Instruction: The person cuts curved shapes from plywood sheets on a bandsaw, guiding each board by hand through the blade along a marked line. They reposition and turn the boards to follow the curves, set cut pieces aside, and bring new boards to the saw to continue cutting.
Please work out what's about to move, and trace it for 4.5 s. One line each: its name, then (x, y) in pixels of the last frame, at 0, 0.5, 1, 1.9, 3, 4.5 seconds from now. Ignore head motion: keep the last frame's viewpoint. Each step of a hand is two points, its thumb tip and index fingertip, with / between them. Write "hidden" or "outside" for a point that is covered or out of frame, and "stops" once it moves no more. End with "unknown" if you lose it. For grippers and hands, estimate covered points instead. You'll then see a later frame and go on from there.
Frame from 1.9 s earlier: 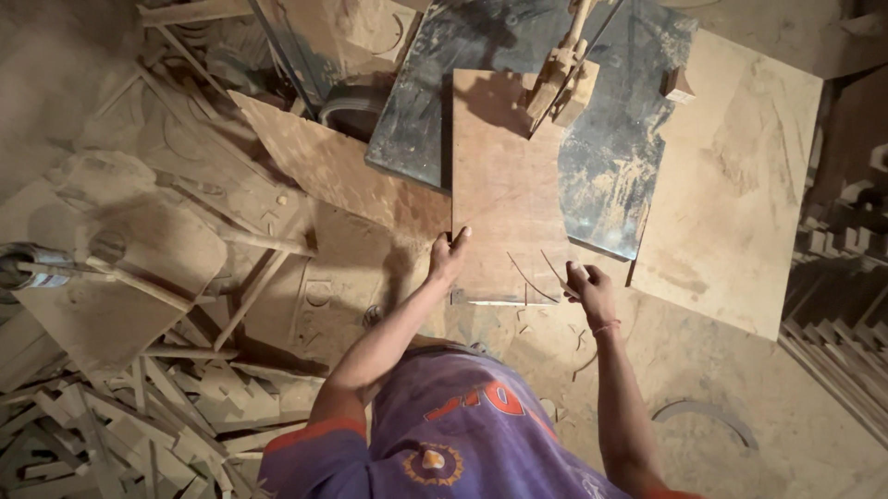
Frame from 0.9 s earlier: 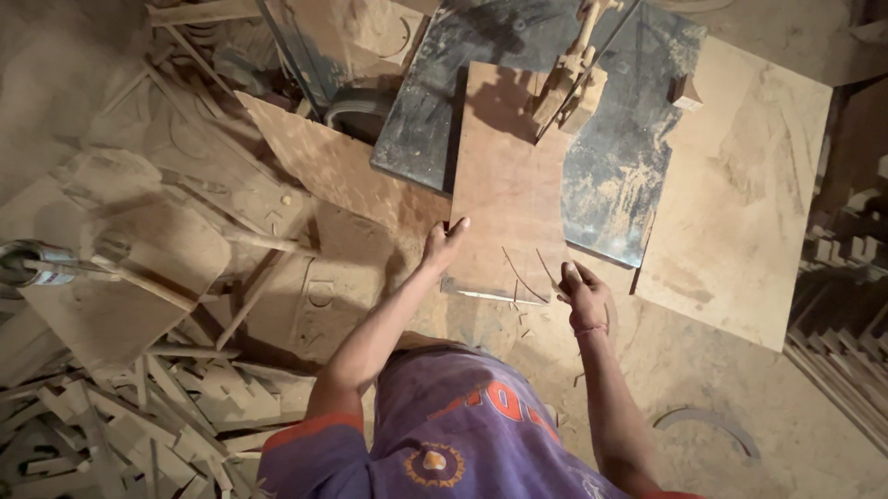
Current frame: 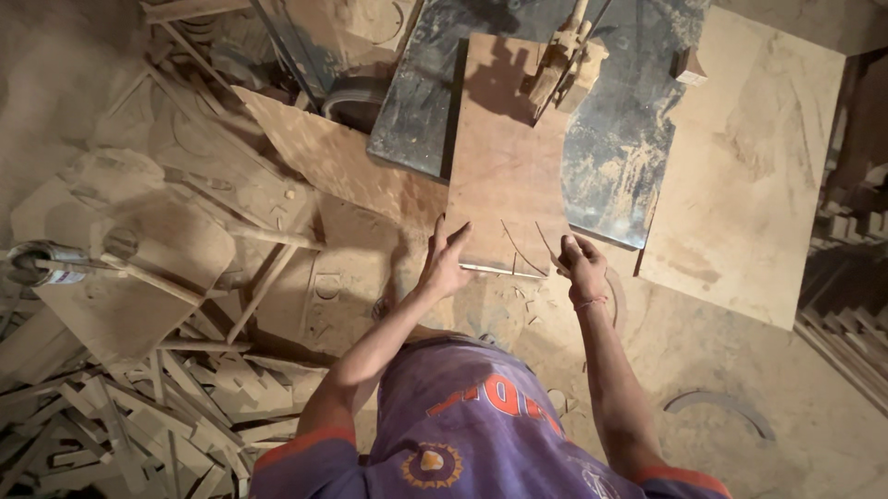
plywood board with concave edge: (505, 157) (508, 150) (505, 150) (504, 144) (503, 127) (506, 114)
left hand: (479, 275)/(469, 225) (483, 269)/(468, 214) (479, 267)/(465, 214) (471, 255)/(460, 203) (472, 237)/(465, 184) (470, 219)/(467, 167)
right hand: (568, 236)/(564, 233) (554, 248)/(572, 222) (549, 260)/(571, 224) (543, 254)/(561, 226) (542, 234)/(560, 207) (540, 223)/(557, 194)

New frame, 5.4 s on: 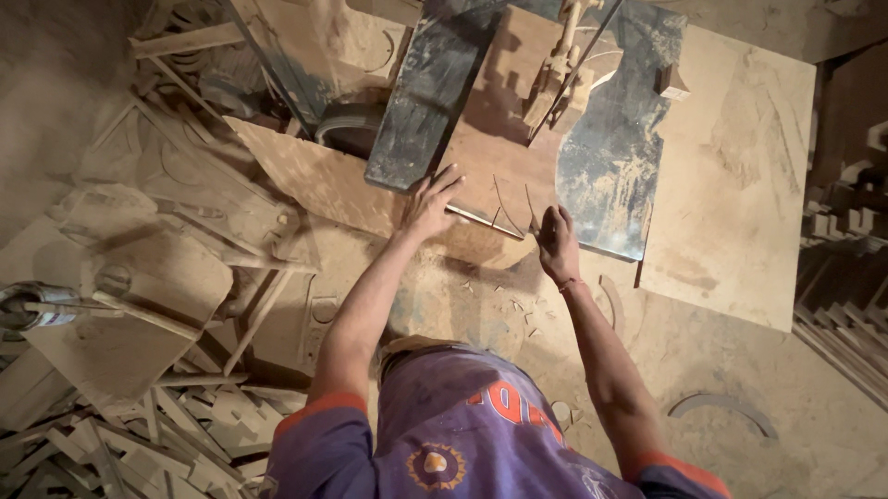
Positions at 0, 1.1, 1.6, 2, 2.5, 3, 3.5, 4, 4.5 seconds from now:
plywood board with concave edge: (499, 125) (502, 116) (505, 109) (500, 110) (501, 104) (502, 101) (504, 97) (506, 92) (509, 89)
left hand: (466, 222)/(467, 173) (474, 215)/(471, 164) (472, 207)/(473, 160) (470, 204)/(472, 160) (467, 200)/(471, 155) (467, 192)/(472, 146) (467, 188)/(474, 141) (468, 185)/(475, 136) (469, 178)/(476, 131)
right hand: (535, 229)/(552, 201) (538, 224)/(548, 209) (536, 218)/(547, 200) (535, 218)/(547, 204) (533, 215)/(546, 201) (530, 210)/(544, 195) (530, 207)/(543, 193) (530, 203)/(543, 188) (530, 196)/(543, 183)

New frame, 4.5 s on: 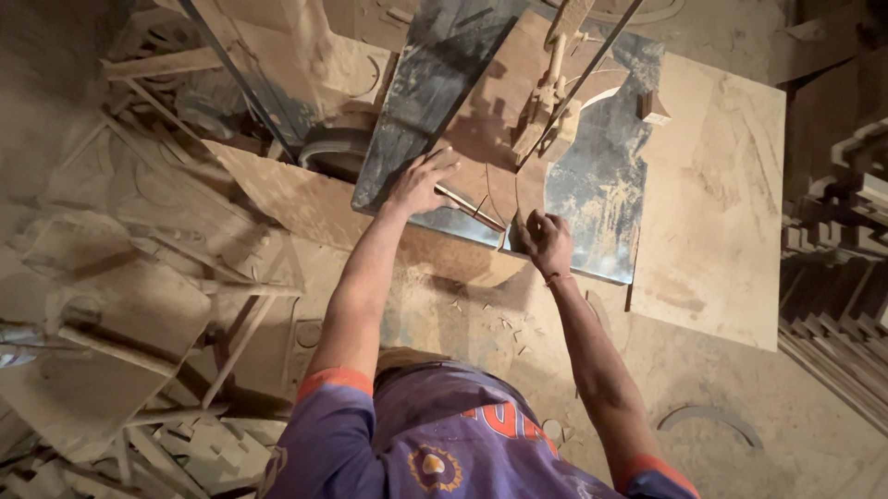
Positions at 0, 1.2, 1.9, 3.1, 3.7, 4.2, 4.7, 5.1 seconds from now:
plywood board with concave edge: (495, 119) (470, 138) (463, 144) (447, 235) (458, 399) outside (782, 380) (767, 313)
curved plywood strip: hidden (586, 180) (584, 199) (582, 207) (589, 283) (695, 376) (738, 455) (677, 395)
left hand: (457, 207)/(464, 160) (434, 241)/(421, 207) (396, 200)/(389, 211) (414, 280)/(413, 266) (401, 440)/(407, 413) (471, 457)/(466, 408) (613, 349)/(612, 335) (630, 304)/(600, 319)
right hand: (518, 224)/(531, 210) (569, 277)/(610, 253) (568, 293)/(586, 288) (568, 301)/(590, 290) (585, 383)/(611, 379) (644, 465)/(672, 464) outside (631, 498)/(660, 493)

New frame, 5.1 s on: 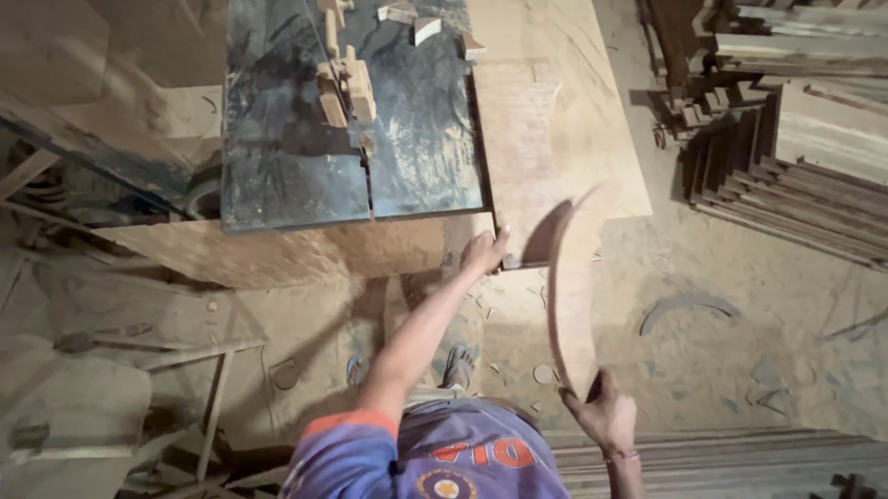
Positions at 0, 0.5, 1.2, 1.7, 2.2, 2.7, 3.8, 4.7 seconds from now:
plywood board with concave edge: (519, 166) (542, 120) stops
curved plywood strip: (573, 284) (424, 299) (385, 283) (385, 245) (392, 232) (393, 229) (398, 221) (410, 215)
left hand: (509, 222)/(497, 247) (434, 318)/(423, 304) (381, 282)/(378, 272) (385, 240)/(354, 224) (397, 232)/(362, 216) (401, 232)/(366, 217) (411, 229)/(373, 215) (423, 219)/(383, 209)
right hand: (561, 390)/(589, 375) (485, 383)/(495, 352) (553, 221)/(561, 218) (442, 304)/(435, 263) (462, 291)/(453, 249) (466, 287)/(457, 247) (474, 276)/(465, 235) (491, 252)/(476, 217)

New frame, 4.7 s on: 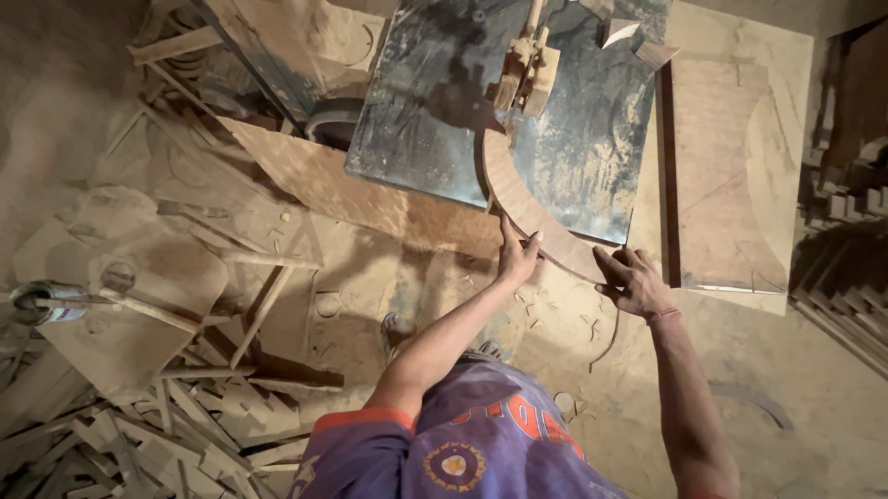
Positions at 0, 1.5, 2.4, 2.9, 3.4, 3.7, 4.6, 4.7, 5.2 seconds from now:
curved plywood strip: (529, 219) (521, 211) (520, 206) (518, 204) (515, 200) (514, 197) (512, 194) stops
left hand: (542, 229)/(503, 202) (528, 221)/(494, 190) (523, 214)/(492, 187) (521, 215)/(493, 193) (523, 226)/(493, 195) stops
right hand: (597, 288)/(597, 247) (577, 288)/(582, 247) (567, 287)/(573, 249) (563, 285)/(570, 247) (559, 282)/(568, 243) (556, 282)/(566, 242) (543, 276)/(557, 237) stops

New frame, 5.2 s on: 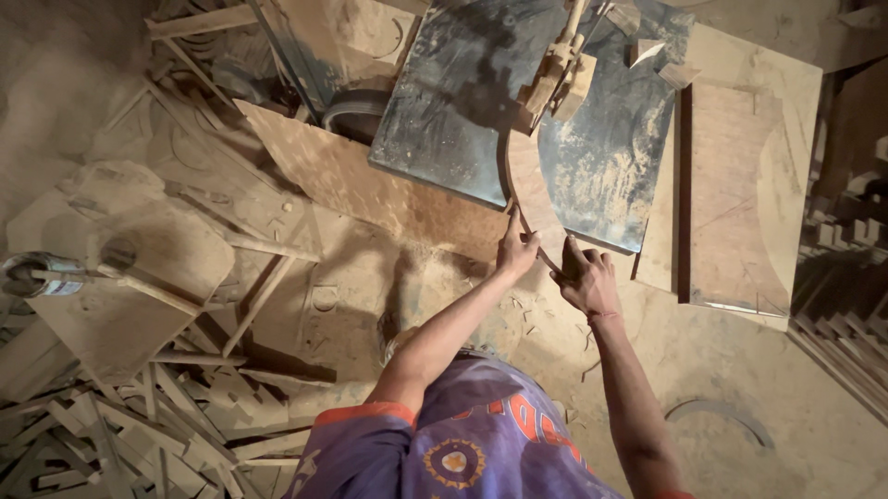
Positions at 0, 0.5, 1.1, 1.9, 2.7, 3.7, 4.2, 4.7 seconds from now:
curved plywood strip: (530, 191) (530, 188) (527, 183) (525, 176) (525, 168) (524, 160) stops
left hand: (543, 230)/(516, 195) (541, 236)/(516, 203) (539, 237)/(514, 204) (533, 230)/(510, 199) (533, 232)/(508, 203) (529, 223)/(507, 195) (528, 221)/(506, 191) (527, 214)/(505, 188)
right hand: (552, 274)/(570, 237) (546, 271)/(566, 232) (534, 260)/(558, 228) (527, 253)/(551, 219) (522, 241)/(545, 209) (517, 226)/(538, 195) (519, 244)/(531, 225) (520, 235)/(536, 212)

